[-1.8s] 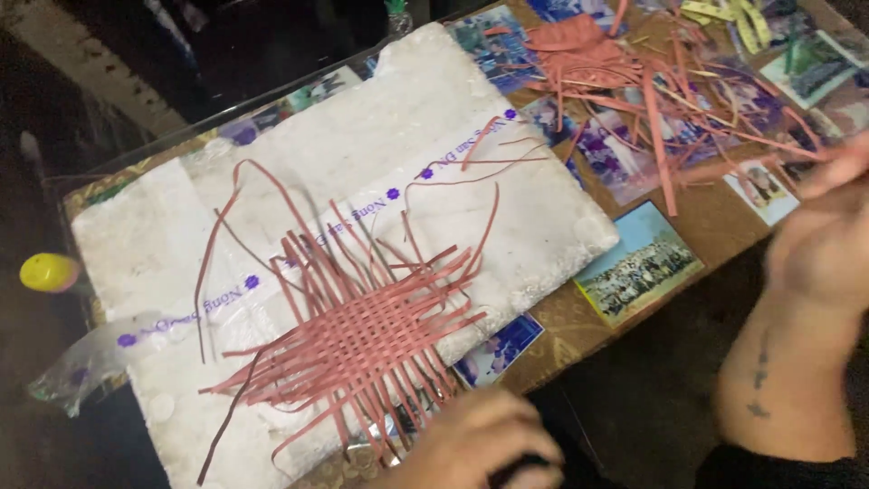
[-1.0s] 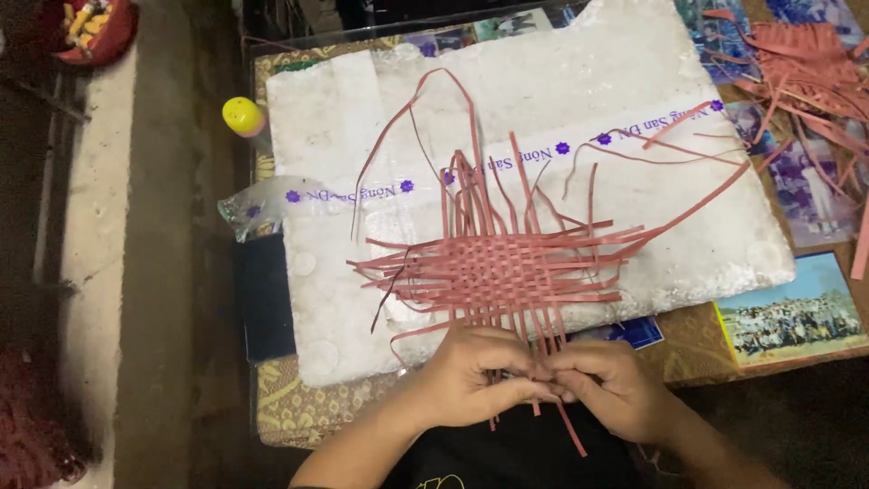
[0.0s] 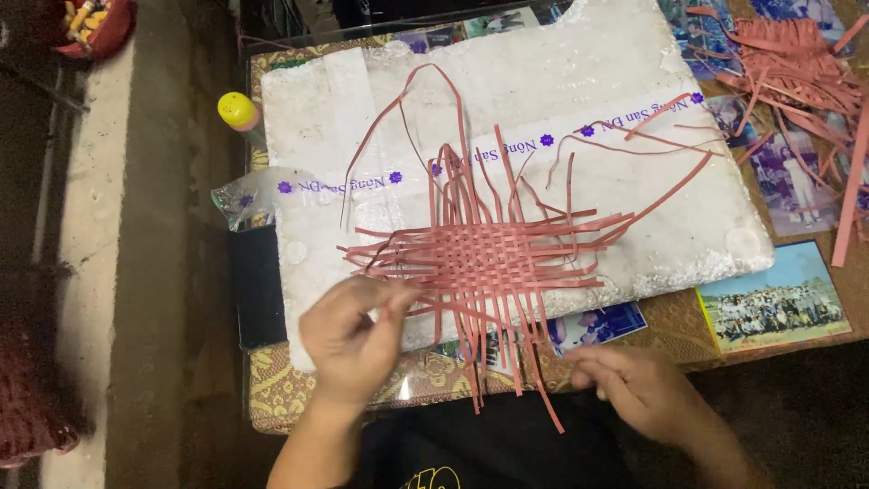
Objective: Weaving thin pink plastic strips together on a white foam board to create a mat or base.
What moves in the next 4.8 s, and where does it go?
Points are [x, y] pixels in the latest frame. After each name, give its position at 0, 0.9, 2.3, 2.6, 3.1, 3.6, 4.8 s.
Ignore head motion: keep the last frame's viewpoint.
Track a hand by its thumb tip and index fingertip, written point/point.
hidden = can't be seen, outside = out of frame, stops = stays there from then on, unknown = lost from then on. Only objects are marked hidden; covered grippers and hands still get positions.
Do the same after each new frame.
woven pink strip mat: [482, 258] [482, 258] [482, 258] [482, 258] [482, 258] [482, 258] [498, 244]
single pink plastic strip: [472, 312] [502, 276] [527, 197] [514, 189] [515, 200] [518, 205] [508, 205]
left hand: [414, 301]/[416, 307] [514, 268]/[512, 272] [502, 251]/[507, 219] [501, 250]/[508, 217] [502, 248]/[509, 211] [505, 249]/[507, 212] [491, 217]/[491, 206]
right hand: [589, 368]/[568, 355] [519, 292]/[512, 282] [546, 200]/[538, 201] [529, 193]/[521, 195] [536, 201]/[522, 205] [540, 205]/[525, 213] [524, 208]/[519, 202]

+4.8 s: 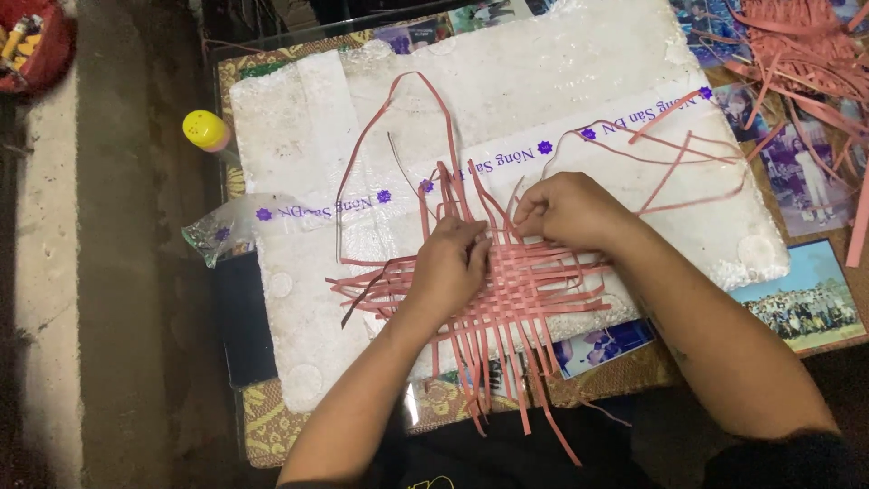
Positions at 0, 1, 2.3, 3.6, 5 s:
woven pink strip mat: [497, 285] [480, 277] [483, 285] [489, 286] [476, 292]
single pink plastic strip: [505, 230] [506, 242] [497, 255] [491, 239] hidden
left hand: [487, 244]/[486, 229] [477, 246]/[485, 246] [487, 211]/[499, 222] [460, 246]/[461, 247] [483, 194]/[470, 188]
right hand: [522, 234]/[517, 226] [532, 224]/[525, 222] [512, 249]/[509, 252] [520, 241]/[511, 230] [491, 247]/[491, 247]

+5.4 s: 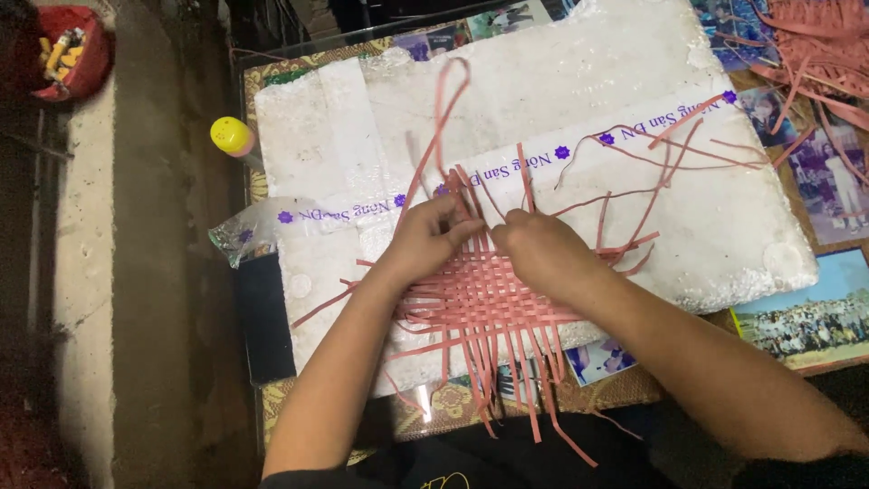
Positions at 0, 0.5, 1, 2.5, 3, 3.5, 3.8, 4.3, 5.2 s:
left hand: [476, 225]/[469, 228] [446, 266]/[450, 261] [441, 274]/[446, 270] [460, 246]/[461, 227] [470, 254]/[465, 255] [481, 263]/[475, 253] [479, 261]/[476, 249] [476, 264]/[472, 249] [475, 265]/[471, 256]
right hand: [506, 251]/[504, 253] [504, 247]/[512, 250] [510, 248]/[513, 253] [495, 247]/[500, 252] [500, 246]/[501, 249] [538, 246]/[533, 229] [541, 239]/[539, 234] [544, 252]/[539, 255] [491, 259]/[479, 253]

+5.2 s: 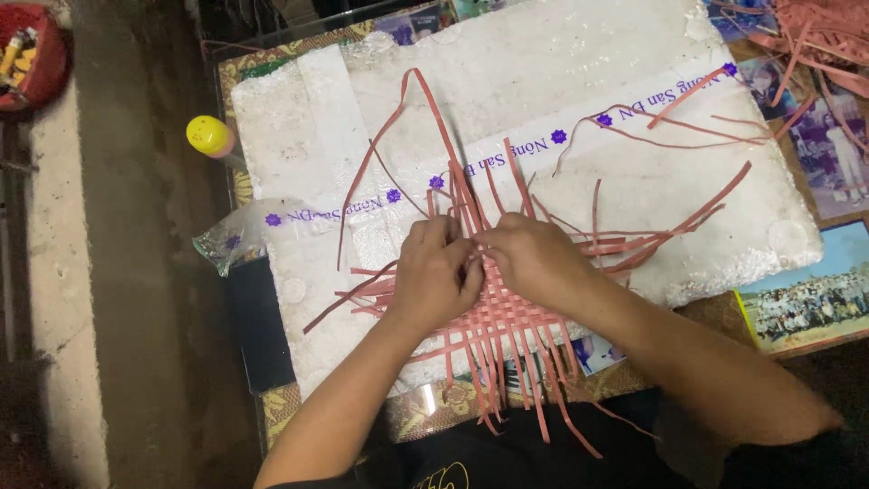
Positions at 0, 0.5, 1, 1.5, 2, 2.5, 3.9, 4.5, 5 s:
woven pink strip mat: [494, 299] [485, 294] [476, 297] stops
left hand: [476, 262]/[471, 252] [446, 246]/[451, 239] [449, 245]/[453, 239] [456, 235]/[458, 228] [449, 241]/[458, 233] [440, 245]/[447, 241] [443, 253]/[459, 235] [444, 245]/[446, 244] [447, 248]/[453, 242]
right hand: [493, 255]/[480, 249] [488, 257]/[476, 245] [476, 250]/[471, 250] [476, 253]/[478, 252] [475, 244]/[470, 242] stops

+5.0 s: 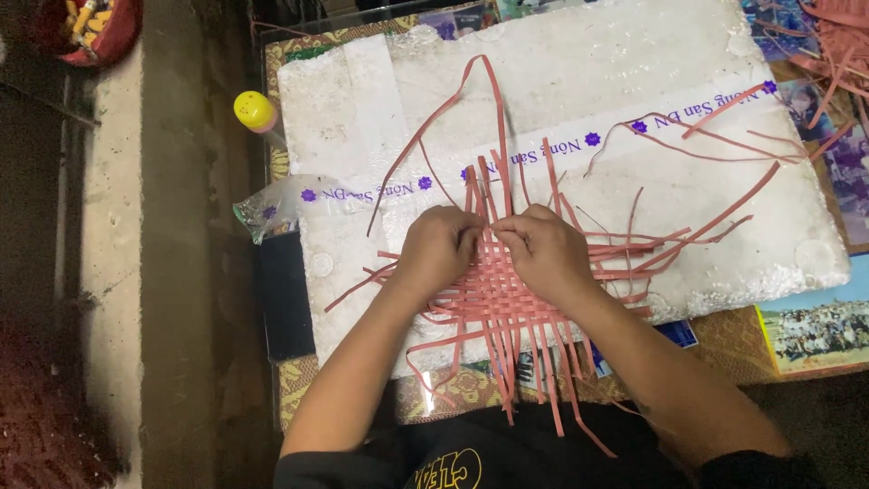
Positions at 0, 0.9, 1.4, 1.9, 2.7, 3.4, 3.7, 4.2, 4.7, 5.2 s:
left hand: [477, 233]/[484, 228] [463, 241]/[458, 242] [460, 243]/[462, 237] [468, 242]/[478, 234] [467, 227]/[483, 221] [482, 212]/[476, 214] [470, 214]/[472, 209] [446, 252]/[462, 252] [470, 215]/[475, 204] [466, 227]/[464, 232]
right hand: [505, 233]/[499, 231] [504, 241]/[500, 229] [505, 238]/[504, 233] [502, 240]/[500, 236] [488, 245]/[485, 243] stops

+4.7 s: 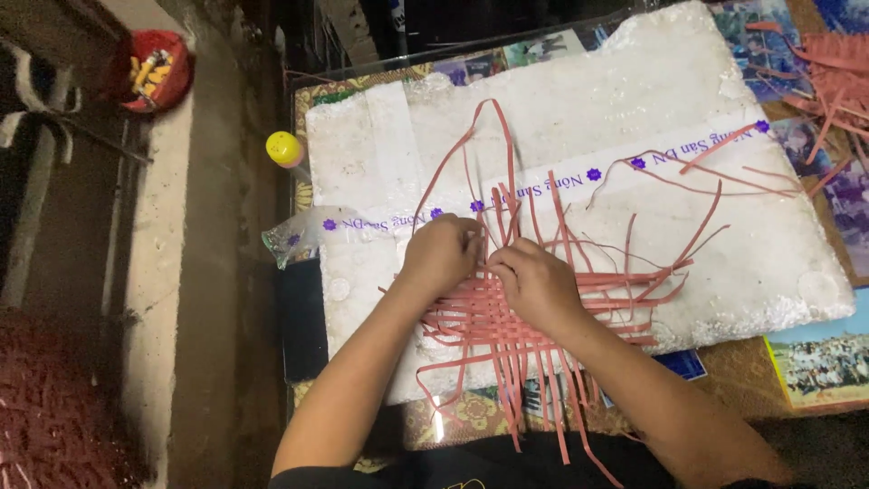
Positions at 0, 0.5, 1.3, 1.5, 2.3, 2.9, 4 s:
woven pink strip mat: [497, 312] [494, 306] [491, 303] [488, 304] [510, 295] [505, 296] [509, 288]
left hand: [475, 243]/[480, 233] [470, 254]/[468, 258] [456, 284]/[461, 256] [460, 279]/[460, 261] [467, 258]/[463, 269] [469, 264]/[460, 258] [475, 288]/[475, 260]
right hand: [494, 267]/[492, 269] [493, 265]/[492, 267] [501, 264]/[486, 264] [503, 270]/[481, 259] [528, 271]/[530, 246] [529, 270]/[530, 256] [540, 288]/[531, 258]

